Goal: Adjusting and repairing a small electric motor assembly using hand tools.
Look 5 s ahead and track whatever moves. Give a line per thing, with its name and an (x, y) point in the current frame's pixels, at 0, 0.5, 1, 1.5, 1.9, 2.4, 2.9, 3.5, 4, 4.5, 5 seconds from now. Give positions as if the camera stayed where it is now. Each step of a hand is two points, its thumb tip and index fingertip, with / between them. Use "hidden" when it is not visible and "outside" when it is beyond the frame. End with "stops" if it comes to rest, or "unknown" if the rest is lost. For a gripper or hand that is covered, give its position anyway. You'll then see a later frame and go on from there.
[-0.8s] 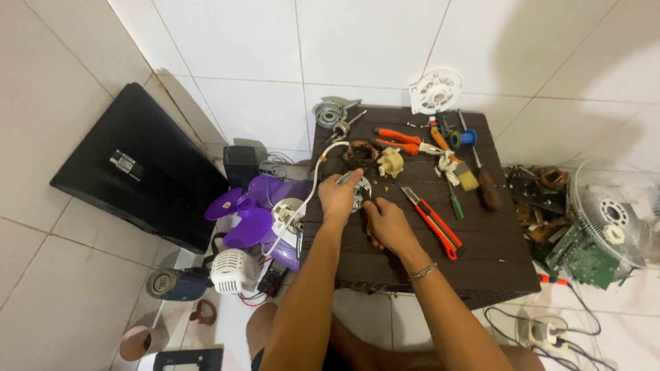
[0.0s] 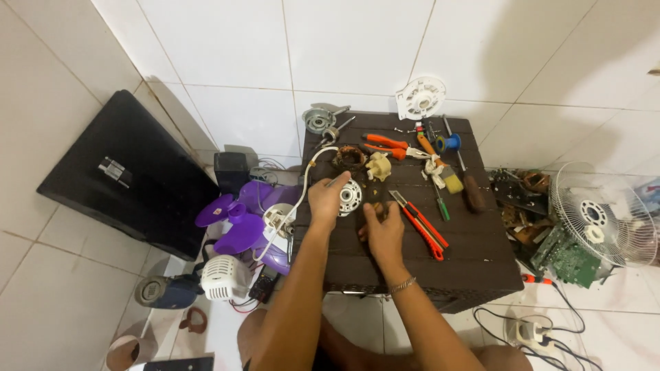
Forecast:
left hand: (348, 174)/(342, 187) (348, 179)/(354, 187) (364, 186)/(358, 188) (361, 188)/(356, 191) (356, 187)/(355, 191) (356, 186)/(356, 191) (355, 184)/(354, 195) (355, 184)/(354, 196) (358, 185)/(356, 201) (361, 187)/(359, 200) (352, 178)/(355, 193)

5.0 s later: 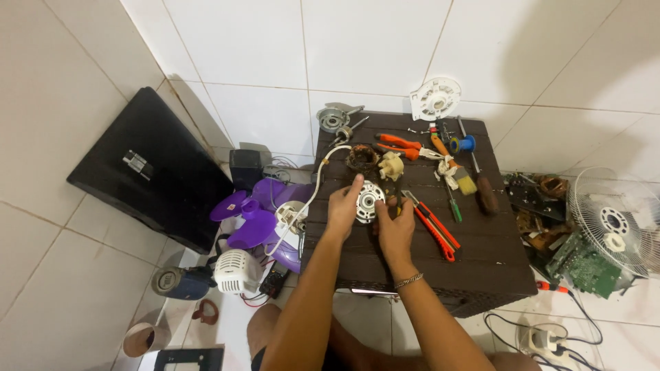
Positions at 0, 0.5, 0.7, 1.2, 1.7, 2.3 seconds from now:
round silver motor housing: (367, 201) (367, 204) (366, 204) (381, 185) (387, 185) (357, 202)
dark pliers with black and yellow handles: (393, 199) (392, 200) (391, 201) (413, 195) (419, 191) (383, 203)
left hand: (364, 178)/(366, 193) (371, 186)/(362, 193) (371, 185)/(360, 193) (386, 175)/(373, 180) (396, 178)/(388, 181) (365, 190)/(357, 196)
right hand: (375, 204)/(388, 206) (375, 204)/(388, 206) (375, 204)/(388, 208) (402, 195)/(410, 197) (412, 185)/(411, 195) (367, 204)/(381, 205)

